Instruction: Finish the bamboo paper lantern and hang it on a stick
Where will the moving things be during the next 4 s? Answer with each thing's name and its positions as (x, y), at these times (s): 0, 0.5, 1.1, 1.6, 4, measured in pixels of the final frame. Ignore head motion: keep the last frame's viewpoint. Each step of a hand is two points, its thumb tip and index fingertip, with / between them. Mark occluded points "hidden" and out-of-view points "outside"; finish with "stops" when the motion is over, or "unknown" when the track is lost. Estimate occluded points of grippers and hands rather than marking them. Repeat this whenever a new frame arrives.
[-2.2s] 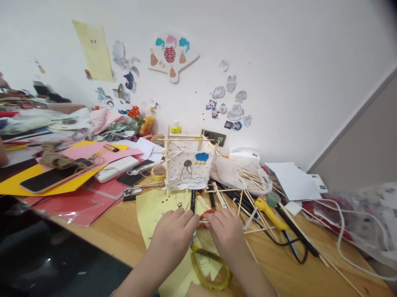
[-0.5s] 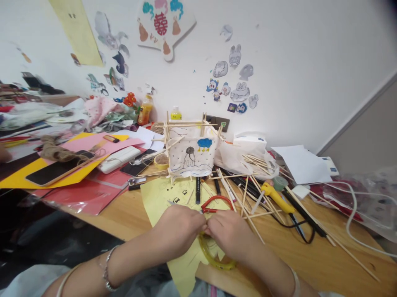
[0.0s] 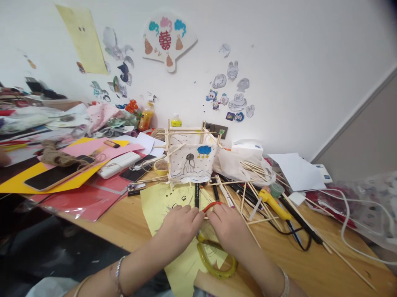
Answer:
long thin bamboo stick: (205, 217) (208, 214) (212, 214) (212, 213) (147, 248)
left hand: (197, 220)/(199, 221) (201, 217)/(201, 219) (202, 219)/(204, 220) (200, 219)/(203, 221) (186, 266)/(188, 272)
right hand: (212, 217)/(209, 221) (214, 214)/(208, 218) (219, 215)/(212, 221) (221, 216)/(213, 222) (211, 258)/(213, 272)

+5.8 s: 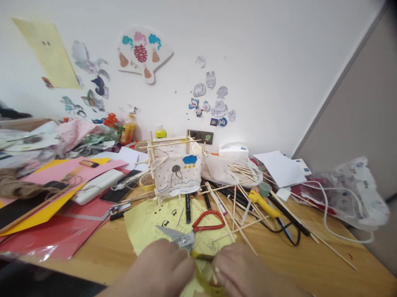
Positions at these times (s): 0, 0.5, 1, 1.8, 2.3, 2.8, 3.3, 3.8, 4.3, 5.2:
yellow hot glue gun: (262, 203) (262, 203) (262, 203) (257, 198) (255, 196) (285, 189) (262, 193) (240, 210) (238, 214) (243, 212)
short bamboo stick piece: (215, 276) (201, 214) (187, 209) (170, 210) (186, 209) (191, 209) (195, 206) (205, 201) stops
right hand: (212, 273)/(219, 281) (200, 208)/(199, 211) (196, 228)/(193, 208) (253, 190)/(248, 189) (260, 205)/(257, 201) (280, 189)/(281, 196) (262, 193)/(254, 200) (237, 213)/(232, 211) (236, 219)/(230, 211) (241, 215)/(236, 210)

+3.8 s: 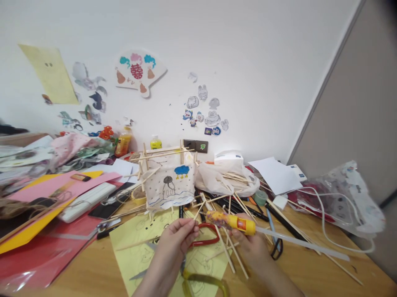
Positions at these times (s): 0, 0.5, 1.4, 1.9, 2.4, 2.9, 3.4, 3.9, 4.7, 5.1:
yellow hot glue gun: (234, 223) (233, 227) (238, 224) (241, 223) (242, 216) (242, 213) (243, 212) (241, 212) stops
short bamboo stick piece: (197, 214) (197, 213) (198, 214) (197, 215) (191, 218) (183, 211) (183, 186) (191, 171) (190, 167) (190, 165)
left hand: (197, 221)/(193, 221) (197, 219)/(194, 222) (197, 221)/(194, 224) (197, 223)/(194, 227) (190, 222)/(185, 225) (184, 221)/(179, 219) (179, 185)/(179, 190) (187, 167)/(184, 174) (185, 163)/(182, 166) (189, 168)/(184, 165)
right hand: (230, 226)/(226, 224) (230, 232)/(224, 224) (234, 228)/(230, 223) (237, 227)/(233, 225) (238, 219)/(238, 217) (239, 216)/(240, 214) (239, 214)/(240, 213) (238, 215)/(239, 217) (236, 216)/(236, 220) (235, 216)/(236, 218)

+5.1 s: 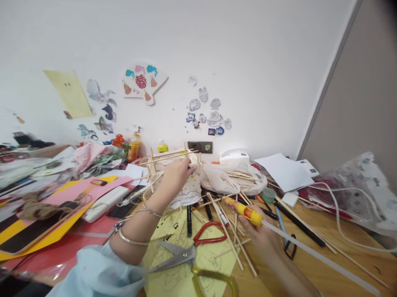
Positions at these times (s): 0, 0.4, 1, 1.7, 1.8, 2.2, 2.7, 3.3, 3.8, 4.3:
yellow hot glue gun: (245, 211) (245, 211) (245, 210) (245, 210) (245, 210) (245, 210) (222, 177) (210, 175) stops
short bamboo stick piece: (195, 166) (194, 167) (193, 166) (192, 168) (192, 169) (192, 170) (191, 171) (188, 171) stops
left hand: (194, 168)/(189, 166) (194, 168)/(190, 167) (194, 168)/(190, 169) (192, 168)/(187, 171) (192, 168)/(187, 171) (186, 168)/(184, 169) (185, 170)/(184, 173) stops
right hand: (240, 214)/(242, 215) (241, 213)/(243, 216) (241, 212)/(243, 215) (242, 212)/(243, 213) (242, 212)/(243, 213) (241, 213)/(242, 215) (219, 180)/(218, 182) (207, 176)/(208, 178) stops

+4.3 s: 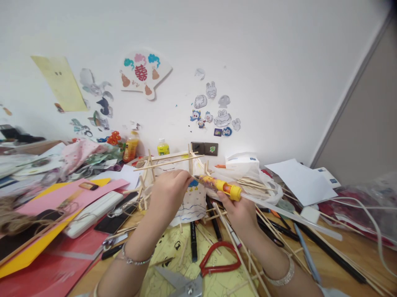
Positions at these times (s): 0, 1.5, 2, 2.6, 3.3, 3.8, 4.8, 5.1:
yellow hot glue gun: (222, 186) hidden (263, 218) (245, 248) (255, 236) (259, 228) (249, 244) (249, 245)
short bamboo stick piece: (194, 177) hidden hidden (205, 244) (249, 288) (246, 268) (210, 234) (211, 234)
left hand: (192, 178)/(189, 182) (169, 256)/(176, 255) (171, 253)/(175, 263) (202, 253)/(199, 251) outside (240, 281)/(238, 294) (209, 244)/(211, 259) (209, 244)/(211, 260)

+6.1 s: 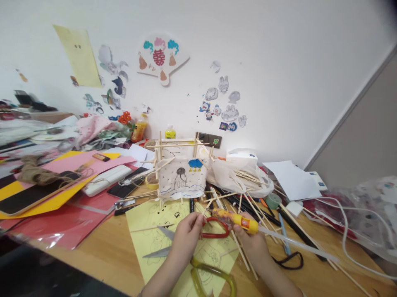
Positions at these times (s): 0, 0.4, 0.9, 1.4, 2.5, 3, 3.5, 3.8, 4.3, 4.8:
yellow hot glue gun: (239, 220) (237, 219) (236, 220) (240, 217) (244, 213) (246, 209) (242, 209) stops
short bamboo stick piece: (207, 207) (207, 207) (207, 207) (207, 208) (207, 209) (210, 210) (200, 196) (202, 192) (202, 184) hidden
left hand: (204, 214)/(203, 226) (203, 214)/(203, 227) (204, 214)/(204, 225) (204, 215)/(204, 227) (205, 214)/(205, 227) (207, 216)/(207, 228) (187, 201)/(188, 209) (191, 191)/(191, 195) (191, 189)/(190, 194) (189, 199)/(190, 202)
right hand: (232, 222)/(232, 221) (232, 222)/(232, 218) (231, 221)/(231, 218) (234, 218)/(234, 214) (237, 214)/(237, 215) (240, 209)/(241, 216) (237, 208)/(240, 213) (237, 207)/(239, 214) (237, 208)/(239, 214) (234, 209)/(238, 216)

